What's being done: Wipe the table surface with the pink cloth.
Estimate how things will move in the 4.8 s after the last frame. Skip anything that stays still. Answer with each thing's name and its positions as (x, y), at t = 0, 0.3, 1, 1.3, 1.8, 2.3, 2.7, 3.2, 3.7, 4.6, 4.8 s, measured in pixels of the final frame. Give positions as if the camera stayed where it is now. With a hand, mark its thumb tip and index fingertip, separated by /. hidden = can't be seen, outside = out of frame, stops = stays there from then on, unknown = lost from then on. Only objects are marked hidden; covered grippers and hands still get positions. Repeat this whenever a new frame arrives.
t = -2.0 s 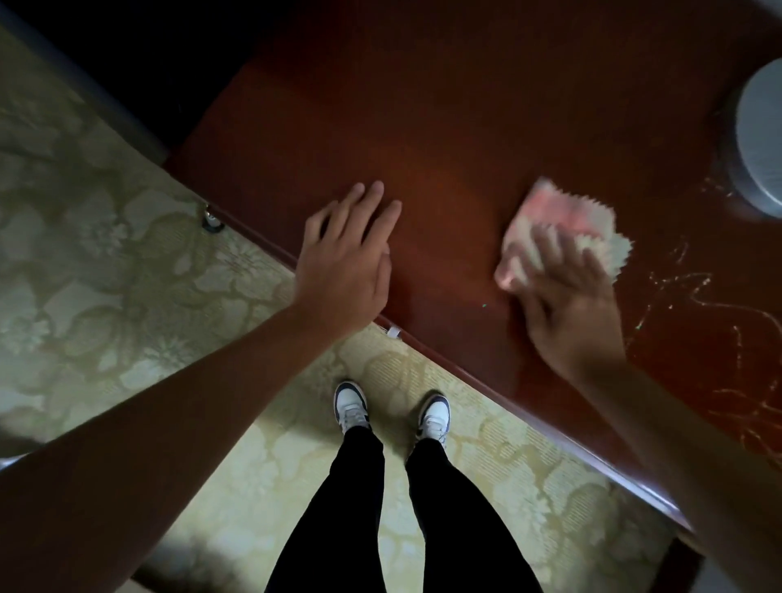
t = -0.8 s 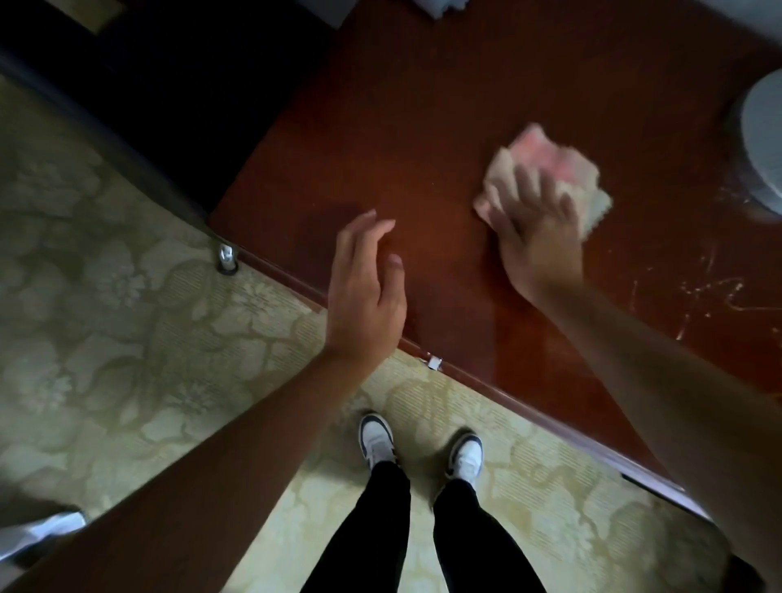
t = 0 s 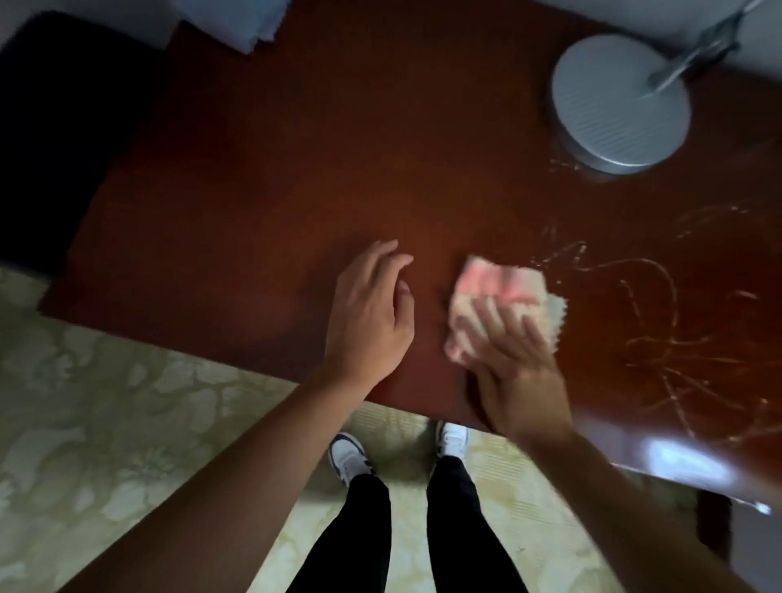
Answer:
pink and cream cloth with zigzag edges: (503, 313) (498, 287) (577, 230) (528, 289) (551, 251) (502, 204) (488, 98) (457, 74) (427, 148) (483, 388) (519, 356)
left hand: (397, 285)/(404, 259) (433, 281)/(428, 253) (446, 279)/(426, 253) (464, 263)/(449, 236) (479, 256)/(460, 233) (475, 251)/(457, 239) (475, 249)/(456, 236) (474, 245)/(455, 230) (334, 296)/(327, 272) (356, 387)/(351, 349) (439, 397)/(434, 362)
right hand: (478, 354)/(460, 316) (472, 328)/(454, 288) (551, 259)/(532, 231) (516, 335)/(489, 303) (536, 288)/(509, 262) (493, 245)/(464, 225) (465, 124)/(443, 101) (430, 90)/(414, 71) (396, 163)/(384, 136) (464, 417)/(438, 388) (488, 403)/(471, 369)

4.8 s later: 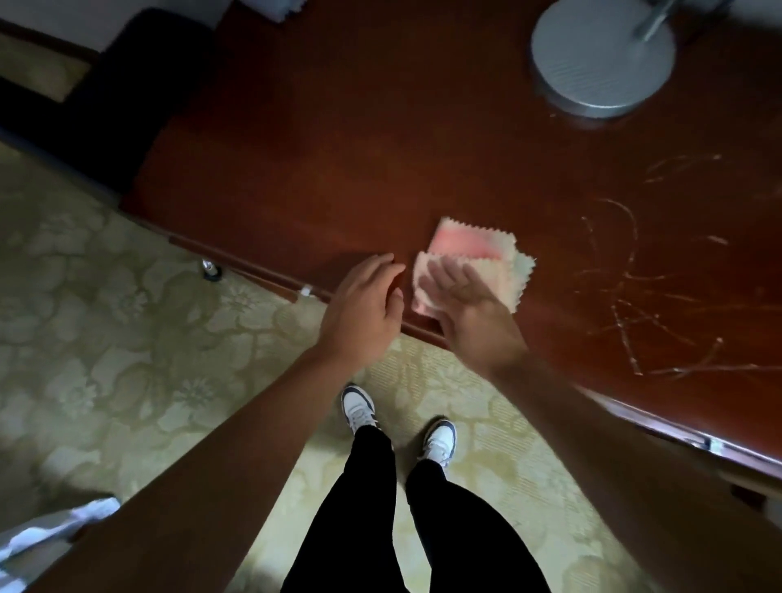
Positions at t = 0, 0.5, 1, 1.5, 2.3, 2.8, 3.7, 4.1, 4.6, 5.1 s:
pink and cream cloth with zigzag edges: (472, 269) (553, 301) (638, 316) (695, 366) (692, 342) (693, 331) (623, 258) (662, 236) (657, 227) (632, 185)
left hand: (394, 291)/(397, 266) (473, 305)/(483, 271) (559, 292)/(580, 261) (594, 289)/(602, 262) (590, 287)/(601, 263) (597, 287)/(602, 263) (542, 221)/(560, 196) (546, 214)/(563, 194) (553, 208)/(562, 194) (552, 207)/(562, 187)
right hand: (441, 307)/(429, 278) (513, 332)/(511, 287) (591, 330)/(595, 295) (657, 375)/(655, 341) (646, 347)/(655, 313) (647, 338)/(649, 303) (574, 264)/(585, 231) (608, 233)/(623, 208) (605, 229)/(613, 206) (583, 186)/(591, 164)

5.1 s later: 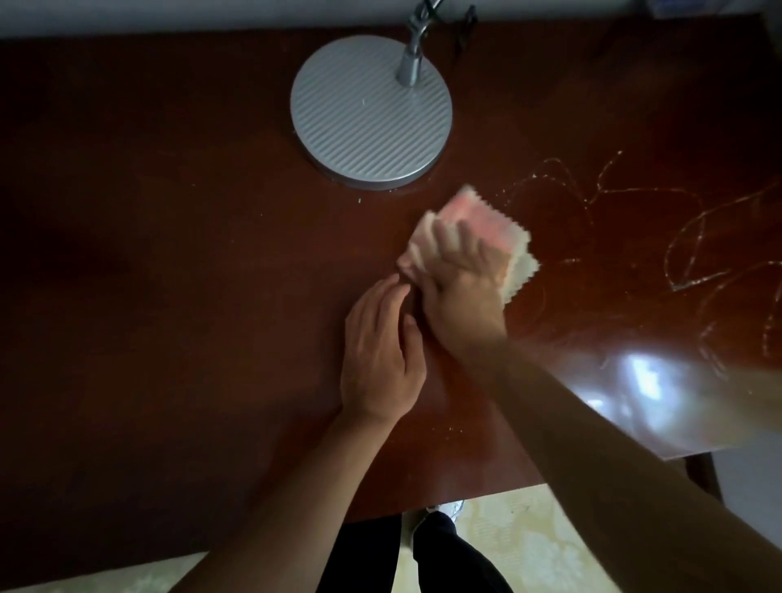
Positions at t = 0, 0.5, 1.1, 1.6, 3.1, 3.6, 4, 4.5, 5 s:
pink and cream cloth with zigzag edges: (469, 248) (491, 218) (487, 232) (535, 185) (432, 213) (372, 254) (349, 261) (274, 245) (167, 139)
left hand: (403, 317)/(403, 286) (409, 320)/(407, 290) (404, 320)/(400, 292) (500, 263)/(494, 235) (322, 272)/(320, 251) (259, 337)/(246, 321) (251, 337)/(245, 324) (246, 341)/(241, 325) (241, 337)/(237, 323)
right hand: (424, 268)/(421, 236) (447, 240)/(443, 203) (455, 267)/(439, 234) (509, 223)/(490, 194) (381, 231)/(384, 202) (354, 289)/(330, 258) (334, 297)/(310, 272) (270, 275)/(240, 267) (139, 158)/(146, 162)

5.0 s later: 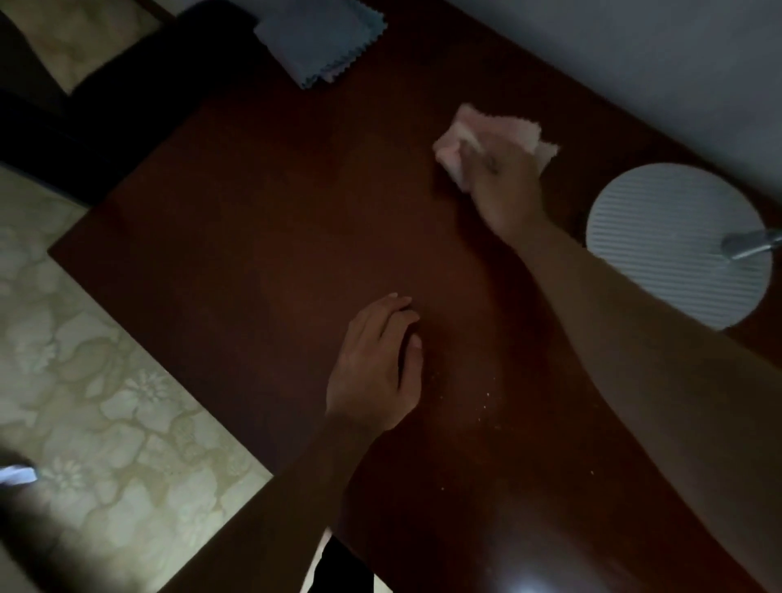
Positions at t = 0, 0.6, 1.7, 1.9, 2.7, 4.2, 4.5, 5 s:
pink and cream cloth with zigzag edges: (492, 148) (499, 254) (398, 549) (455, 569) (543, 569) outside (589, 491) (587, 535)
left hand: (410, 332)/(412, 316) (390, 324)/(398, 306) (355, 461)/(379, 429) (355, 461)/(380, 432) (395, 486)/(404, 442) (393, 478)/(407, 446) (398, 485)/(403, 442) (422, 475)/(423, 438)
right hand: (464, 148)/(459, 149) (469, 259)/(455, 266) (362, 548)/(348, 537) (482, 553)/(456, 557) outside/(581, 568) outside/(551, 542) (532, 516)/(544, 462) (550, 587)/(531, 524)

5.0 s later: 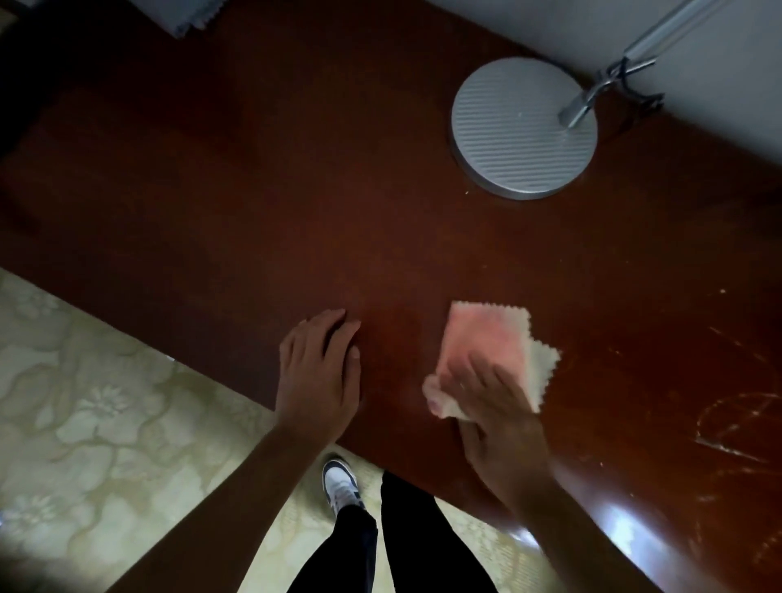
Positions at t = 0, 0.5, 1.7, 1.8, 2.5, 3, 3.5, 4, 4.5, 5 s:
pink and cream cloth with zigzag edges: (490, 361) (456, 267) (444, 417) (400, 421) (410, 386) (663, 517) (635, 498) (689, 531) (682, 542) (748, 583)
left hand: (351, 347)/(350, 322) (350, 340)/(342, 318) (317, 348)/(325, 328) (289, 368)/(300, 347) (321, 408)/(333, 379) (563, 465)/(573, 431) (607, 467)/(589, 426) (600, 464)/(582, 419) stops
right hand: (469, 408)/(448, 366) (429, 278)/(414, 237) (405, 443)/(399, 397) (361, 455)/(351, 411) (360, 408)/(364, 364) (612, 512)/(632, 472) (580, 504)/(601, 457) (654, 553)/(660, 488) (635, 567)/(652, 509) outside/(719, 545)

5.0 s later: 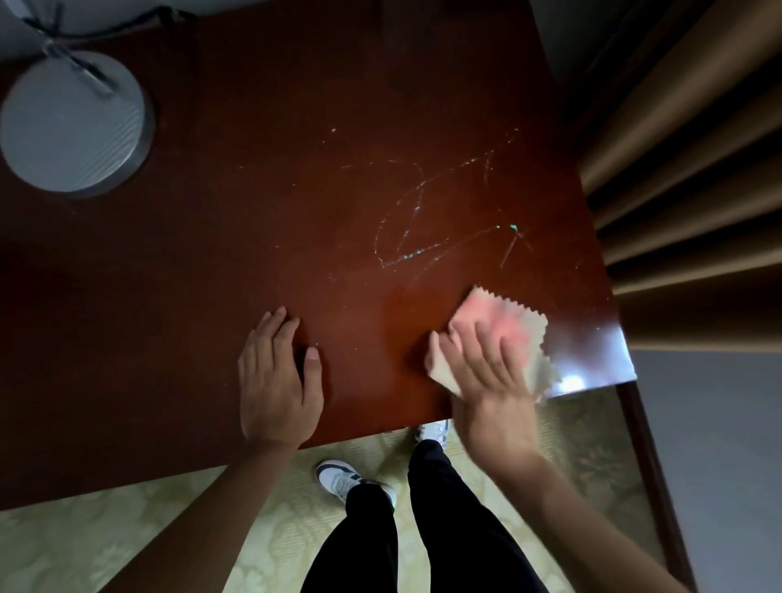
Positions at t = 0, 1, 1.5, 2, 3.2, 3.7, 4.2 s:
pink and cream cloth with zigzag edges: (491, 346) (517, 368) (492, 357) (526, 341) (387, 311) (433, 277) (478, 247)
left hand: (307, 347)/(290, 322) (305, 347)/(289, 321) (298, 347)/(291, 322) (297, 350)/(297, 326) (228, 344)/(234, 320) stops
right hand: (460, 390)/(455, 334) (482, 408)/(482, 343) (455, 398)/(455, 334) (474, 354)/(482, 311) (350, 328)/(351, 289) (395, 277)/(405, 244) (436, 243)/(449, 212)

